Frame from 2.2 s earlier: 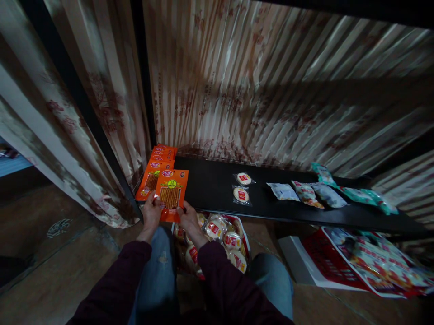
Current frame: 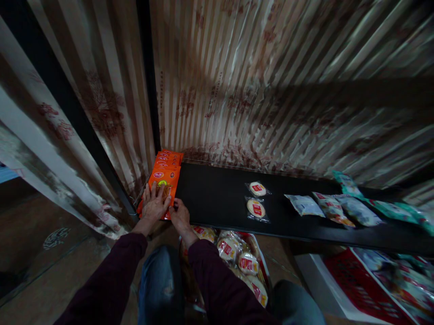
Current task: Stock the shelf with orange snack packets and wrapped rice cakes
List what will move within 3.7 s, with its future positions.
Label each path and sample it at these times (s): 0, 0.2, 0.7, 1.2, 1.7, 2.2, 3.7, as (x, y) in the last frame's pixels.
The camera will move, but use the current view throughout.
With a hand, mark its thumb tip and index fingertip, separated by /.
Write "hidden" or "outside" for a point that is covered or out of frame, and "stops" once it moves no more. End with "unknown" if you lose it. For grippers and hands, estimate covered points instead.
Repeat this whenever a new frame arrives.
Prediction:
left hand: (168, 198)/(163, 185) (168, 197)/(163, 184) (168, 196)/(163, 184) (168, 196)/(163, 184) (167, 196)/(162, 184) (168, 196)/(162, 184) (171, 188)/(166, 178)
right hand: (172, 207)/(171, 201) (172, 207)/(173, 196) (170, 209)/(171, 197) (170, 211)/(171, 196) (173, 213)/(174, 200) (214, 272)/(209, 263) (188, 183)/(186, 181)

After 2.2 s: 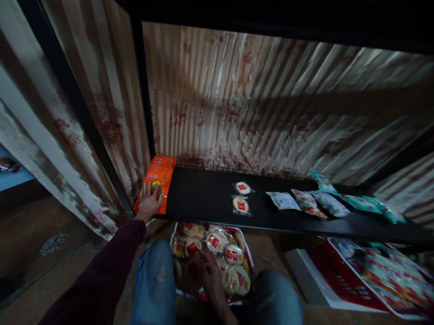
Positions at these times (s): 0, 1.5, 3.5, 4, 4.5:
left hand: (161, 195)/(156, 185) (164, 187)/(159, 179) (161, 180)/(155, 174) (159, 179)/(155, 174) (162, 190)/(158, 182)
right hand: (201, 259)/(198, 252) (179, 183)/(178, 182) unknown

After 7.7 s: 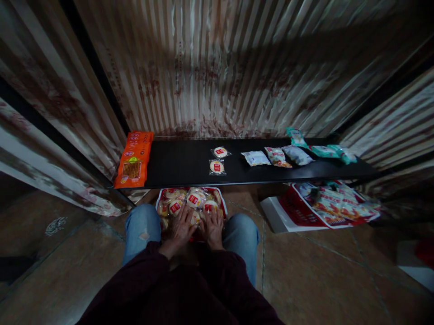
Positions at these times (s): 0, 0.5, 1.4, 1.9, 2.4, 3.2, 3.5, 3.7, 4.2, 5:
left hand: (195, 225)/(192, 211) (187, 221)/(185, 209) (182, 227)/(186, 214) (175, 208)/(176, 197) (176, 206)/(180, 201) (176, 216)/(182, 211) (173, 213)/(178, 208) (171, 212)/(175, 210) (174, 202)/(174, 203) (175, 199)/(175, 196)
right hand: (204, 221)/(205, 210) (194, 226)/(195, 216) (198, 226)/(195, 215) (196, 226)/(194, 217) (196, 226)/(194, 217) (201, 217)/(195, 206) (200, 215)/(192, 206) (198, 209)/(191, 202) (185, 200)/(184, 190) (186, 201)/(187, 198)

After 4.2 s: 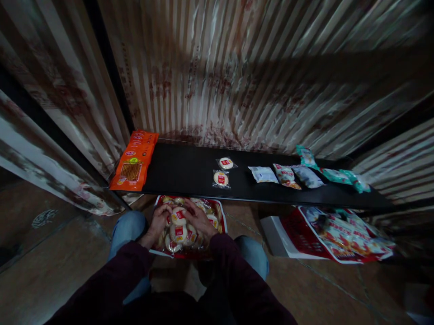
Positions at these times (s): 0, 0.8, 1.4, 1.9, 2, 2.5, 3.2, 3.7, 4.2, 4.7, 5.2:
wrapped round rice cake: (179, 216) (182, 214) (183, 212) (183, 204) (183, 203) (187, 189) (186, 178) (184, 180) (184, 177) (186, 176) (190, 175)
left hand: (171, 214)/(171, 215) (172, 209)/(173, 206) (179, 214)/(181, 202) (180, 196)/(180, 195) (181, 193)/(180, 194) (182, 175)/(184, 182) (182, 167)/(182, 170) (180, 172)/(176, 173) (181, 174)/(183, 174) (181, 170)/(184, 171) (182, 170)/(189, 170)
right hand: (183, 213)/(183, 200) (184, 214)/(186, 209) (189, 207)/(193, 209) (189, 203)/(195, 210) (190, 202)/(195, 209) (193, 188)/(196, 182) (193, 172)/(190, 175) (191, 175)/(187, 175) (190, 180)/(185, 175) (195, 179)/(192, 174) (199, 176)/(197, 174)

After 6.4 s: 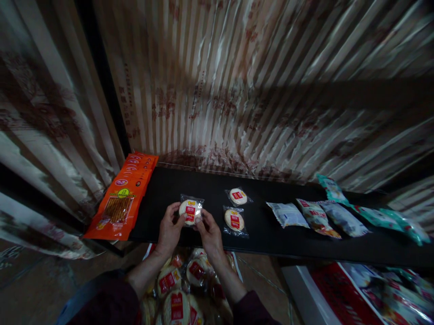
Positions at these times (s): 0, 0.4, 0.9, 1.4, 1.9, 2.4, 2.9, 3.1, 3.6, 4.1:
wrapped round rice cake: (191, 212) (179, 197) (172, 179) (167, 170) (165, 168) stops
left hand: (185, 213)/(180, 204) (172, 199)/(171, 192) (166, 182)/(164, 176) (162, 174)/(163, 170) (162, 177)/(164, 170) (163, 176)/(164, 169) (163, 176)/(164, 169) (163, 176)/(165, 168) (164, 179)/(167, 174) (168, 200)/(172, 194)
right hand: (197, 218)/(197, 209) (182, 201)/(184, 194) (174, 185)/(176, 178) (171, 176)/(175, 167) (171, 173)/(170, 165) (170, 172)/(170, 166) (170, 173)/(170, 167) (170, 173)/(170, 167) (173, 180)/(173, 174) (177, 204)/(171, 198)

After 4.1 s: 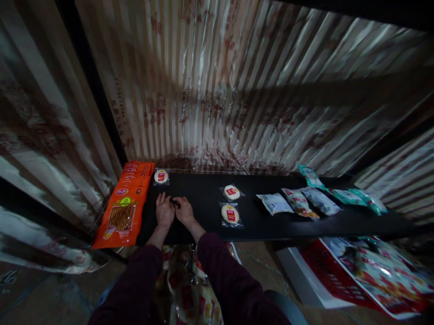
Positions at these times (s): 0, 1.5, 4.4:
wrapped round rice cake: hidden (182, 294) (189, 283)
left hand: (169, 204)/(172, 197) (181, 312)/(176, 280) (176, 272)/(174, 261)
right hand: (178, 206)/(171, 201) (196, 311)/(193, 284) (204, 294)/(201, 289)

